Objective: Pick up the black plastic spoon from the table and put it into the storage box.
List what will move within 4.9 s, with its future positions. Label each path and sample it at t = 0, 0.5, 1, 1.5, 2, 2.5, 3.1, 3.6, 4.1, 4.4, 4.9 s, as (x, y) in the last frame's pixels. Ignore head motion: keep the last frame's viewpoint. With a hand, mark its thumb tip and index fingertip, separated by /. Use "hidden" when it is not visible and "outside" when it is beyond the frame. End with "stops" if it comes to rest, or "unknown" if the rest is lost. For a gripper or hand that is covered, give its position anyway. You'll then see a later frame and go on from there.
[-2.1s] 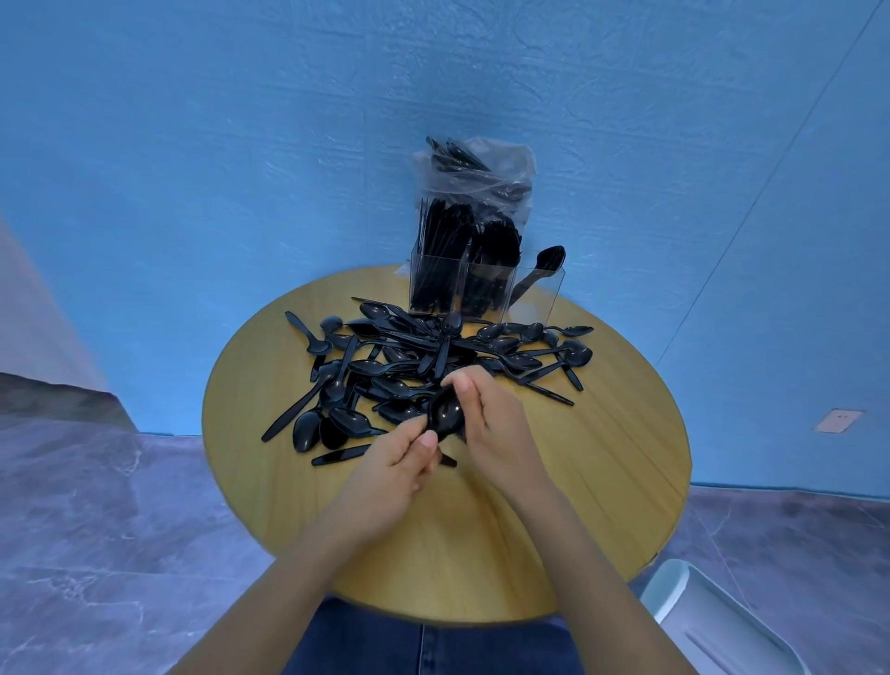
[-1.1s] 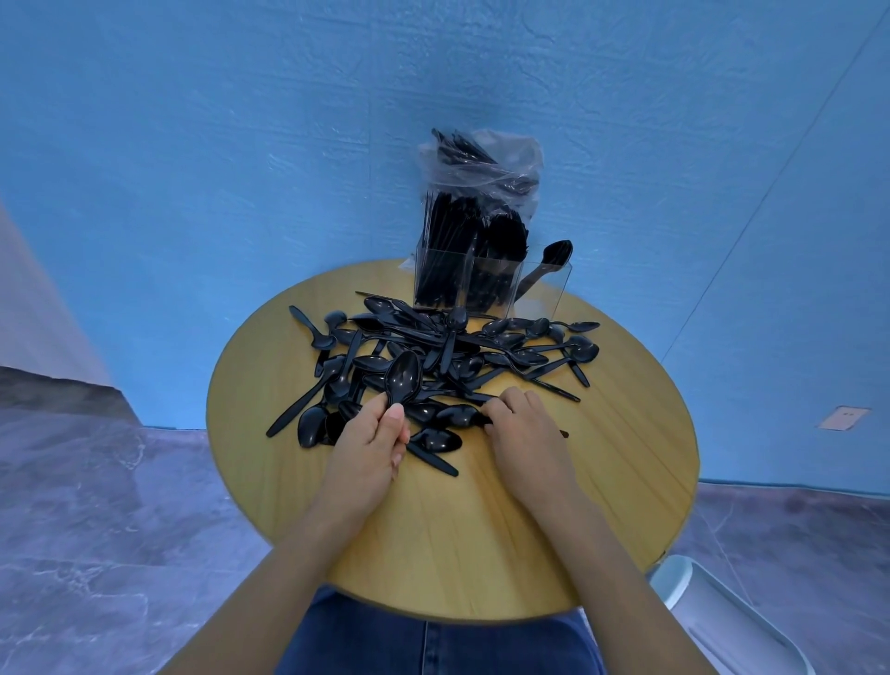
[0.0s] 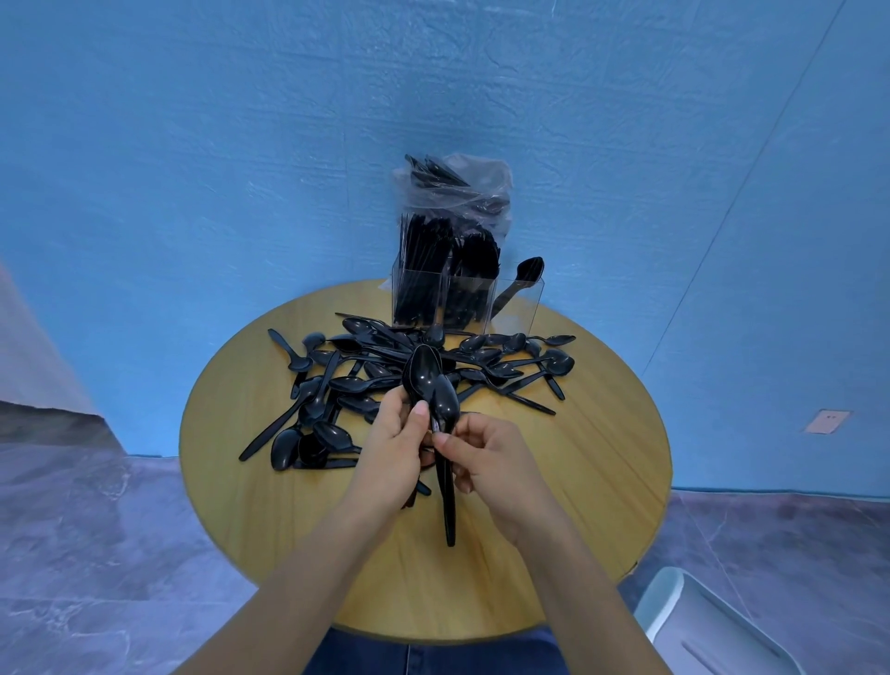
stack of black plastic spoons: (417, 401) (424, 399) (446, 405) (466, 385) (506, 329) (570, 259) (518, 271) (519, 288) stops
pair of black plastic spoons: (444, 448) (459, 433) (461, 410) (469, 384) (507, 326) (570, 256) (518, 269) (519, 285) hidden hidden hidden
few black plastic spoons: hidden hidden hidden hidden hidden hidden hidden (539, 373) (540, 378) (554, 385) (567, 389)
left hand: (420, 399)/(434, 389) (425, 393)/(441, 402) (447, 388)/(461, 389) (470, 378)/(485, 376) (510, 330)/(512, 346) (512, 291)/(517, 271) (494, 330)/(505, 290) (503, 317)/(515, 280) (497, 387)/(503, 344) (493, 379)/(501, 348) (500, 367)/(503, 349)
right hand: (434, 435)/(441, 450) (449, 419)/(440, 436) (455, 399)/(468, 366) (470, 385)/(466, 367) (508, 295)/(501, 296) (592, 229)/(593, 235) (538, 230)/(540, 241) (545, 253)/(548, 238) (542, 368)/(544, 346) (557, 380)/(552, 367) (570, 388)/(572, 393)

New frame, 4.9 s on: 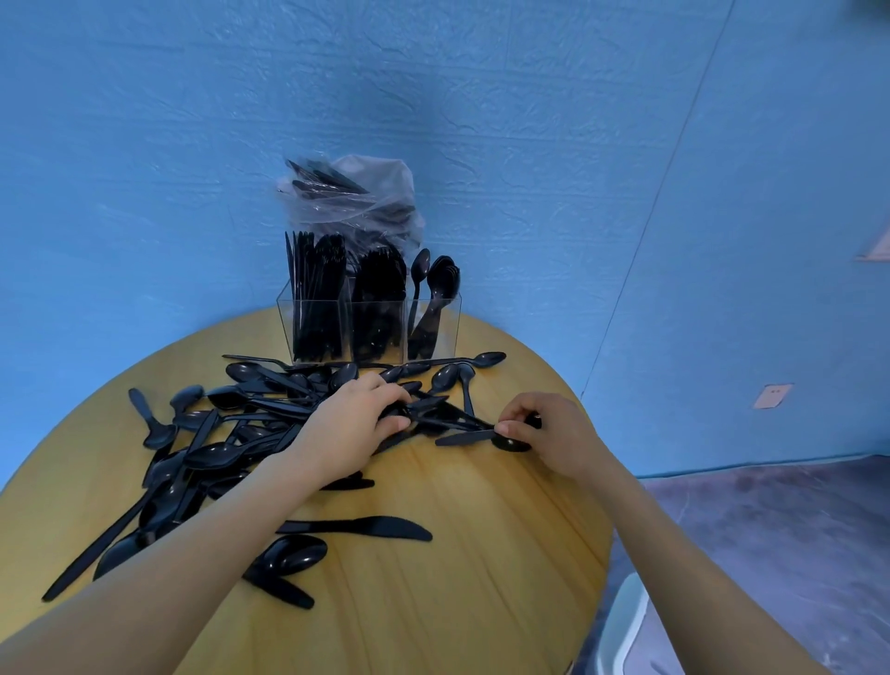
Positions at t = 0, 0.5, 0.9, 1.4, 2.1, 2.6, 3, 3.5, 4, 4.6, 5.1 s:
black plastic spoon: (389, 411) (371, 360) (351, 364) (355, 427) (369, 424) (372, 433) (359, 429) (363, 423) (355, 439) (357, 418) (407, 446)
few black plastic spoons: (487, 431) (487, 399) (436, 452) (406, 451) (435, 420) (430, 434) (458, 449) (397, 448) (404, 484) (413, 471) (407, 444)
left hand: (410, 410)/(415, 385) (379, 358)/(375, 351) (370, 359)/(363, 385) (387, 435)/(380, 447) (396, 431)/(401, 427) (392, 437)/(394, 441) (380, 433)/(382, 446) (391, 460)/(393, 455) (390, 480)/(394, 452) (395, 437)/(403, 423) (419, 442)/(423, 453)
right hand: (494, 424)/(498, 430) (506, 412)/(511, 426) (439, 433)/(454, 437) (421, 435)/(417, 432) (465, 394)/(435, 405) (460, 414)/(444, 414) (470, 388)/(469, 390) (385, 440)/(367, 426) (362, 429)/(354, 420) (413, 386)/(398, 394) (436, 392)/(427, 398)

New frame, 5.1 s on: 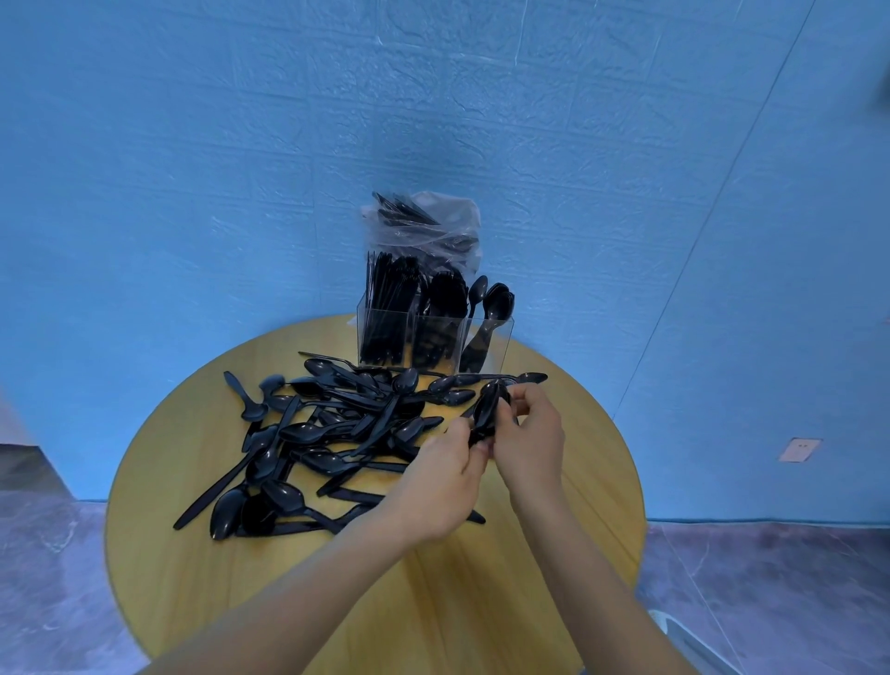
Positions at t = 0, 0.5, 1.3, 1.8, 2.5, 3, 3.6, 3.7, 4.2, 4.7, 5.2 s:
black plastic spoon: (473, 437) (457, 443) (281, 480) (282, 490) (293, 465) (308, 405) (361, 456) (365, 459) (395, 431) (446, 384) (494, 329)
few black plastic spoons: (480, 431) (460, 440) (281, 480) (282, 490) (293, 465) (308, 405) (361, 456) (365, 459) (395, 431) (446, 384) (494, 329)
black plastic spoon: (342, 522) (342, 522) (340, 522) (368, 508) (365, 483) (357, 459) (371, 464) (372, 465) (400, 427) (446, 384) (494, 328)
left hand: (486, 433)/(485, 445) (457, 447)/(453, 445) (280, 480)/(293, 506) (286, 486)/(298, 512) (299, 446)/(320, 471) (308, 393)/(316, 413) (370, 440)/(383, 416) (376, 444)/(390, 424) (400, 435)/(418, 433) (450, 388)/(464, 382) (492, 335)/(503, 338)
right hand: (499, 395)/(492, 399) (468, 395)/(471, 413) (327, 535)/(345, 485) (371, 507)/(361, 488) (364, 495)/(371, 525) (370, 471)/(358, 481) (381, 419)/(379, 406) (384, 422)/(380, 416) (426, 393)/(434, 381) (452, 339)/(448, 349) (514, 320)/(506, 310)

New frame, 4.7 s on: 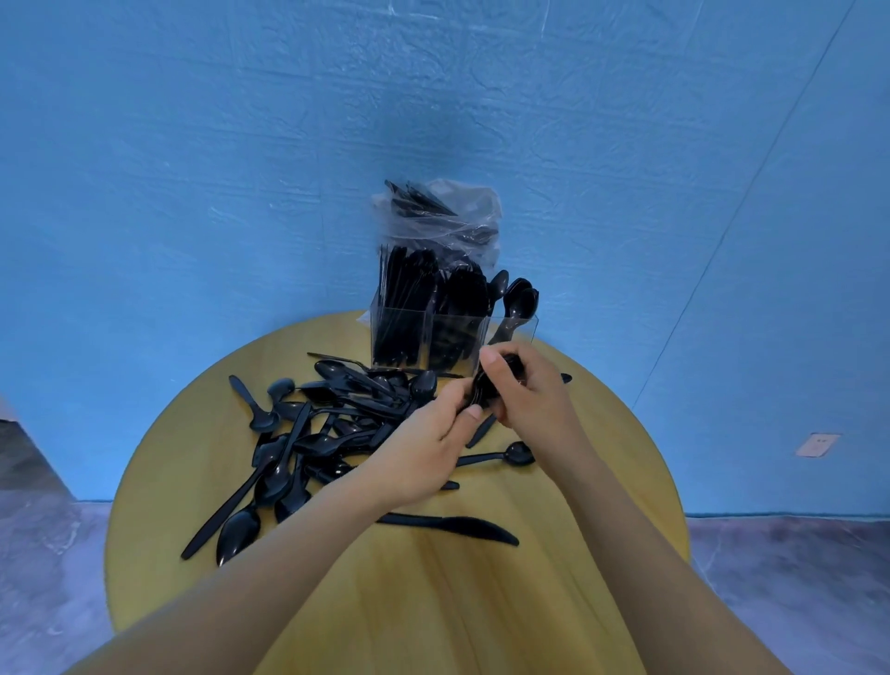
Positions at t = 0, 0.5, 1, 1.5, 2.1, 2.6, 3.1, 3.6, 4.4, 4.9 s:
black plastic spoon: (476, 395) (523, 331) (544, 279) (506, 321) (510, 320) (510, 320) (510, 320) hidden hidden hidden
few black plastic spoons: (476, 395) (523, 331) (544, 279) (506, 321) (510, 320) (510, 320) (510, 320) hidden hidden hidden
black plastic spoon: (476, 395) (523, 330) (544, 278) (506, 320) (510, 321) hidden hidden hidden hidden hidden
small black plastic spoon: (498, 412) (498, 412) (498, 412) (498, 412) (504, 403) (506, 398) (525, 371) (504, 361) (465, 392) (464, 386)
small black plastic spoon: (532, 380) (532, 380) (532, 380) (532, 380) (534, 381) (585, 385) (581, 394) (528, 379) (472, 413) (479, 423)
left hand: (482, 401)/(496, 393) (522, 339)/(532, 341) (494, 348)/(509, 300) (486, 351)/(505, 308) (516, 403)/(508, 376) (512, 391)/(516, 377) (527, 362)/(530, 364) (504, 350)/(519, 342) (463, 375)/(475, 378) (457, 374)/(467, 383)
right hand: (483, 346)/(477, 356) (544, 321)/(537, 311) (579, 258)/(578, 245) (507, 307)/(512, 294) (552, 386)/(546, 371) (609, 409)/(597, 404) (608, 405)/(596, 398) (530, 356)/(518, 353) (492, 375)/(462, 384) (526, 397)/(498, 380)

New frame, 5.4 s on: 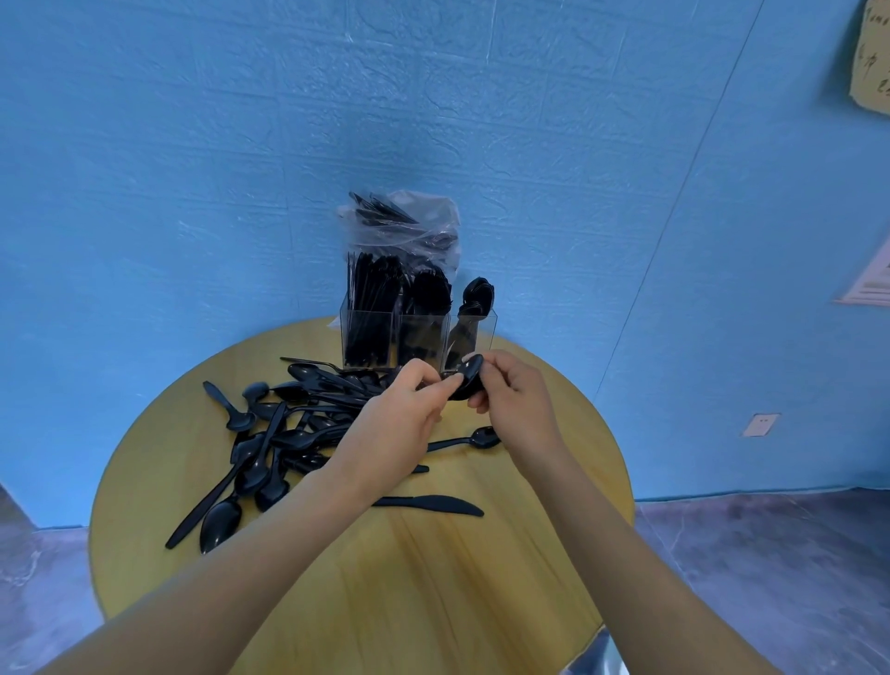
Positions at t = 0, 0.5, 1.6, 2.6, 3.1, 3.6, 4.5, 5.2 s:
small black plastic spoon: (448, 385) (449, 411) (421, 402) (455, 420) (402, 444) (382, 475) (167, 478) (261, 443)
small black plastic spoon: (451, 390) (449, 411) (421, 403) (455, 420) (402, 443) (382, 475) (170, 477) (263, 442)
small black plastic spoon: hidden hidden (520, 425) (520, 355) (465, 410) (395, 460) (183, 470) (272, 440)
black plastic spoon: hidden hidden hidden hidden hidden hidden (260, 468) (321, 447)
left hand: (438, 404)/(463, 370) (446, 406)/(457, 404) (421, 397)/(428, 386) (450, 408)/(467, 402) (394, 440)/(402, 425) (375, 464)/(389, 449) (170, 470)/(192, 502) (263, 440)/(272, 472)
right hand: (488, 361)/(462, 368) (482, 382)/(463, 377) (515, 422)/(526, 434) (490, 379)/(507, 383) (454, 385)/(433, 399) (382, 445)/(401, 433) (238, 474)/(249, 440) (326, 467)/(313, 455)

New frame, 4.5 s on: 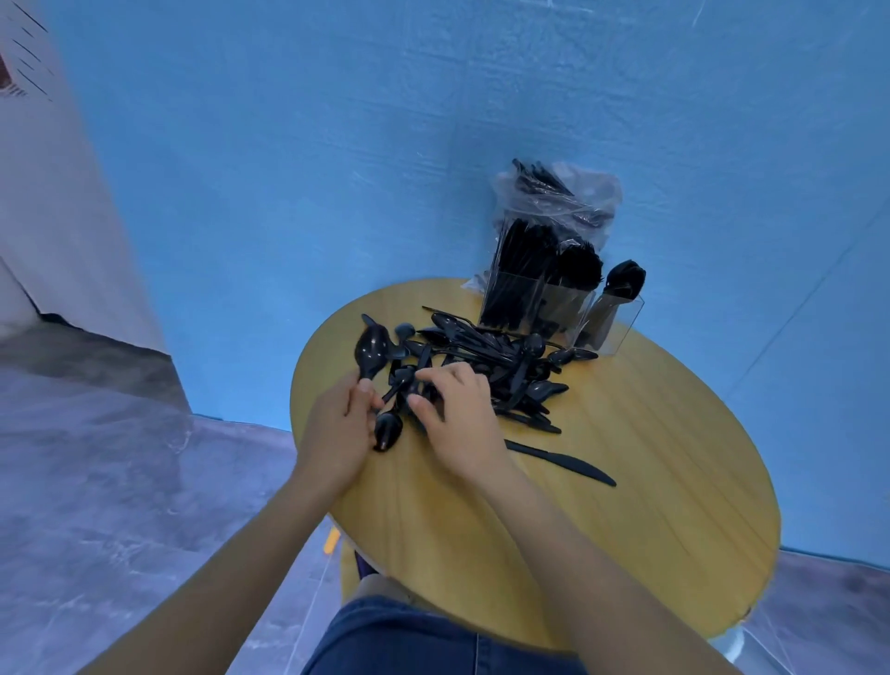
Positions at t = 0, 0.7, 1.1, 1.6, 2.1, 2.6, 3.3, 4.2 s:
small black plastic spoon: (364, 379) (429, 371) (434, 374) (430, 364) (426, 361) (442, 367) (464, 354) (476, 369)
small black plastic spoon: (364, 379) (429, 371) (434, 374) (430, 364) (426, 361) (442, 367) (464, 354) (476, 369)
small black plastic spoon: (364, 379) (429, 371) (434, 374) (430, 364) (426, 361) (442, 367) (464, 354) (476, 369)
black plastic spoon: (424, 391) (468, 388) (472, 392) (490, 365) (481, 366) (466, 350) (511, 367) (486, 360)
black plastic knife: (553, 458) (553, 458) (553, 458) (553, 458) (553, 458) (553, 458) (536, 460) (510, 535)
left hand: (364, 373)/(378, 403) (427, 369)/(433, 398) (436, 373)/(439, 398) (433, 365)/(443, 368) (432, 363)/(444, 356) (445, 373)/(449, 344) (472, 364)/(478, 336) (483, 371)/(501, 367)
right hand: (410, 391)/(416, 366) (472, 406)/(458, 394) (494, 399)/(470, 393) (522, 365)/(515, 359) (523, 320)/(515, 308) (476, 330)/(487, 309) (528, 304)/(537, 331) (500, 327)/(504, 311)

